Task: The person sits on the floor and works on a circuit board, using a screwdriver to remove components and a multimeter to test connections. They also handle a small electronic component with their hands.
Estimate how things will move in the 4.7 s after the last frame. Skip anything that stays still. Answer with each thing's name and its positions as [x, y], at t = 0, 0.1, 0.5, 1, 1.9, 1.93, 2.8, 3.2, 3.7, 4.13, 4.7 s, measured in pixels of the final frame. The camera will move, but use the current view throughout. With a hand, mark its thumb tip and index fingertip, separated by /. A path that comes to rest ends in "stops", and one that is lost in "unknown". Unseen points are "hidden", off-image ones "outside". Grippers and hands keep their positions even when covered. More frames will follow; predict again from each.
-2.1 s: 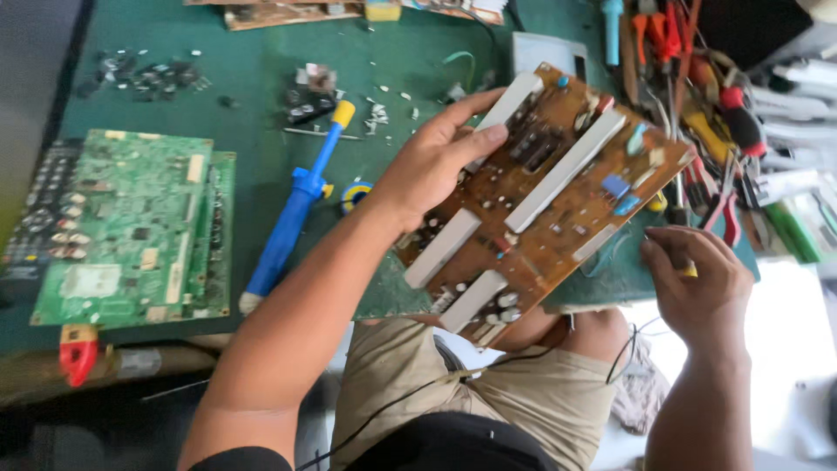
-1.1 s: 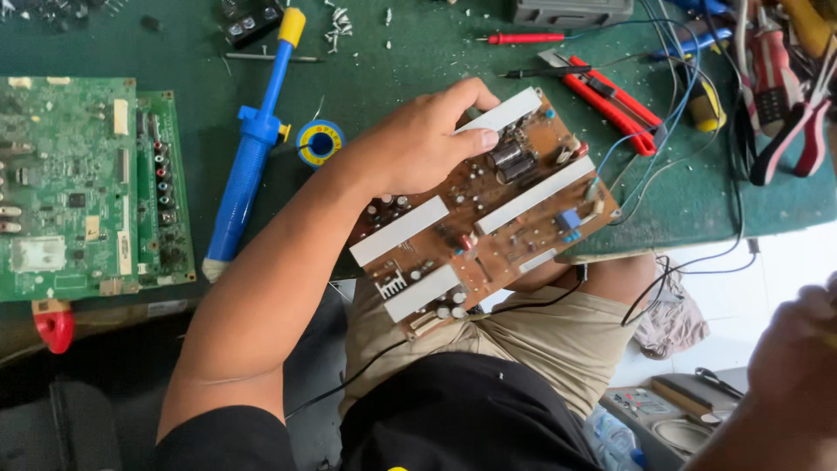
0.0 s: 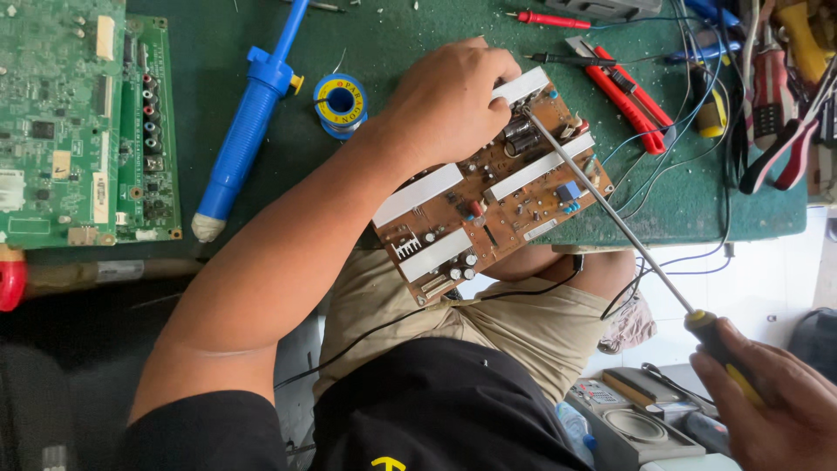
brown circuit board with three silver heatsinks: [489, 191] [489, 191] [486, 190] [482, 194] [481, 193] [482, 193] [487, 190] [462, 160] [454, 154] [459, 163] [458, 171]
long screwdriver with black and yellow handle: [674, 292] [672, 290] [677, 284] [694, 295] [675, 300] [674, 300] [679, 300] [737, 273] [764, 258] [731, 240] [659, 188]
left hand: [499, 103]/[512, 89] [498, 103]/[511, 91] [502, 103]/[514, 95] [510, 112]/[517, 99] [516, 111]/[515, 97] [516, 111]/[515, 97] [528, 108]/[529, 94] [480, 104]/[478, 84] [474, 99]/[470, 81] [504, 103]/[484, 81] [480, 73]/[479, 71]
right hand: [695, 365]/[722, 330] [694, 361]/[721, 326] [746, 354]/[712, 317] [737, 379]/[738, 330] [702, 379]/[715, 342] [700, 378]/[714, 341] [741, 371]/[712, 340] [757, 319]/[731, 299] [750, 307]/[779, 260] [738, 282]/[726, 265] [687, 241]/[681, 223]

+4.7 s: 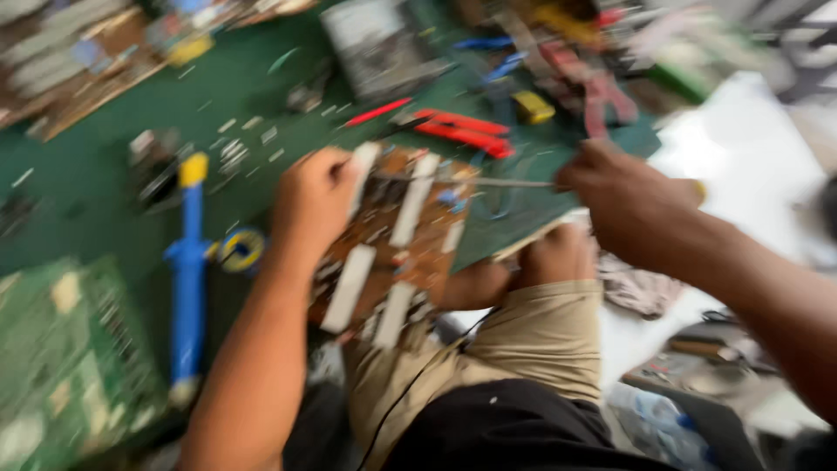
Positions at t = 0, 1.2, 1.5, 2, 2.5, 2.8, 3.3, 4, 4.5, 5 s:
brown circuit board with three silver heatsinks: [390, 242] [420, 229] [407, 231] [436, 238] [439, 245] [414, 245] [414, 245] [408, 249] [414, 263] [409, 265]
long screwdriver with black and yellow handle: [534, 184] [477, 166] [433, 166] [484, 136] [531, 107] [558, 91] [555, 136] stops
needle-nose pliers with red handles: [602, 94] [602, 94] [602, 94] [602, 94] [602, 94] [602, 94] [602, 94] [602, 94] [641, 93] [500, 143]
left hand: [355, 171]/[356, 169] [379, 178]/[383, 173] [361, 183]/[383, 169] [392, 178]/[398, 177] [397, 189]/[407, 188] [303, 152]/[312, 137] [265, 147]/[255, 131] [367, 208]/[383, 173] [381, 214]/[387, 183] [368, 209]/[385, 190]
right hand: [581, 214]/[570, 201] [504, 181]/[520, 159] [469, 169]/[487, 137] unknown

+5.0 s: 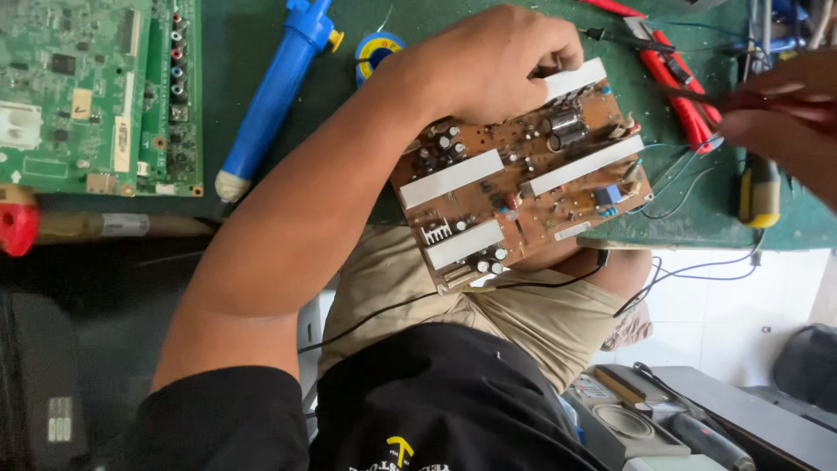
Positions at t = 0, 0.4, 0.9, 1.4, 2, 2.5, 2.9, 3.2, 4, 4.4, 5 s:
brown circuit board with three silver heatsinks: [517, 177] [528, 185] [531, 186] [530, 182] [541, 181] stops
needle-nose pliers with red handles: [752, 102] [670, 80] [625, 85] [718, 60] outside outside outside outside stops
small black transistor: hidden hidden hidden hidden [672, 2] outside outside outside outside outside outside
left hand: [536, 86]/[569, 75] [550, 101]/[583, 77] [548, 105]/[563, 89] [561, 83]/[598, 66] [659, 31]/outside [650, 19]/outside outside outside outside outside outside
right hand: [727, 127]/[733, 103] [650, 99]/[738, 138] [630, 100]/[706, 101] [712, 73]/[767, 77] outside outside outside outside outside outside outside

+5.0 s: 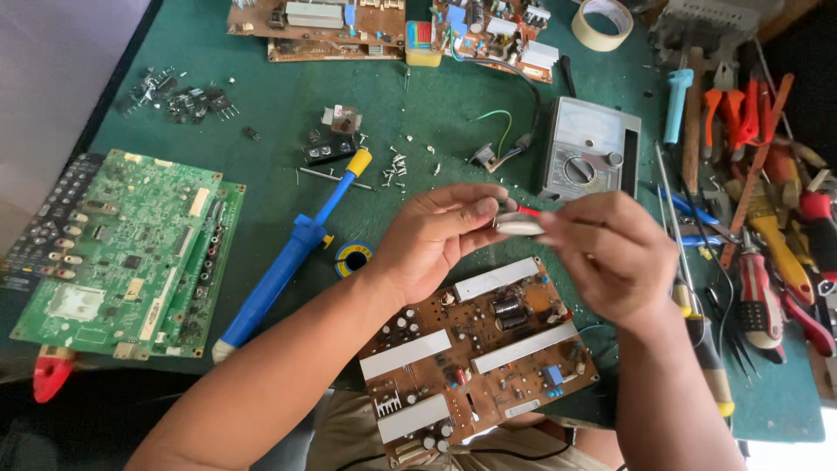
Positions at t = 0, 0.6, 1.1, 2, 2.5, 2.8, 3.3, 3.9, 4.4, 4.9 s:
small black transistor: [505, 207] [505, 214] [518, 237] [519, 239] [515, 236] [526, 253] [530, 244] [522, 233] [524, 238] [528, 249]
pink and white toothbrush: [543, 229] [638, 182] [577, 296] [583, 273] [581, 259] [607, 255] [590, 253] [599, 237] [605, 262] [615, 256]
left hand: [490, 217]/[502, 201] [494, 227]/[509, 201] [506, 243]/[518, 227] [509, 252]/[514, 233] [506, 247]/[513, 230] [515, 262]/[519, 245] [520, 244]/[513, 243] [506, 248]/[504, 236] [508, 252]/[511, 237] [512, 264]/[517, 251]
right hand: [546, 240]/[546, 234] [648, 195]/[650, 194] [522, 271]/[539, 257] [517, 268]/[533, 263] [517, 285]/[530, 252] [526, 282]/[547, 245] [513, 260]/[530, 250] [544, 236]/[530, 227] [534, 255]/[537, 238] [543, 257]/[537, 248]

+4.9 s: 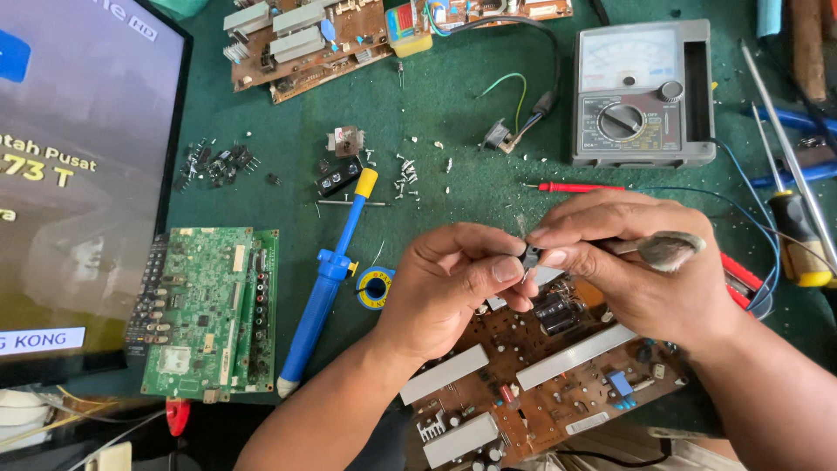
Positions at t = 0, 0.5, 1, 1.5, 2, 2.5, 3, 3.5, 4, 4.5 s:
small black transistor: [531, 256] [531, 260] [529, 260] [529, 262] [528, 262] [529, 256] [528, 260] [498, 221] [467, 206] [482, 187]
pink and white toothbrush: [647, 247] [646, 248] [634, 248] [634, 249] [632, 250] [628, 247] [627, 251] [767, 119] outside outside
red multimeter probe: [579, 187] [579, 187] [579, 187] [579, 187] [579, 187] [579, 187] [579, 187] [579, 187] [579, 187] [559, 176]
left hand: [513, 279]/[519, 260] [516, 283]/[517, 267] [515, 283]/[516, 269] [516, 284]/[515, 271] [515, 283]/[516, 270] [511, 277]/[515, 260] [510, 281]/[514, 263] [484, 248]/[497, 210] [471, 231]/[471, 204] [474, 198]/[485, 174]
right hand: [549, 264]/[544, 252] [549, 267]/[542, 257] [549, 267]/[542, 257] [550, 266]/[539, 257] [548, 269]/[540, 259] [549, 261]/[538, 252] [547, 267]/[539, 257] [704, 212]/[684, 116] outside [580, 220]/[565, 195]

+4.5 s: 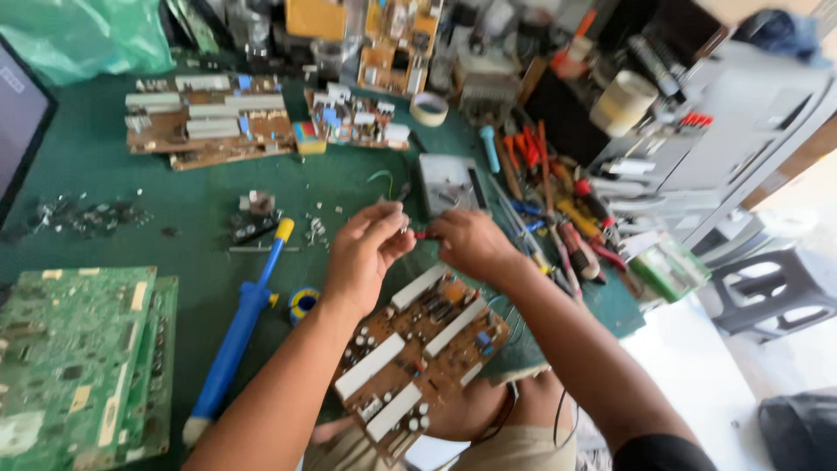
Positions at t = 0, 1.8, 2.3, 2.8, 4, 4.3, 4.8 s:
small black transistor: [402, 220] hidden hidden hidden [384, 214] stops
right hand: [444, 255]/[433, 241] [416, 256]/[399, 237] [394, 269]/[383, 243] [391, 298]/[385, 288] [418, 241]/[416, 235] stops

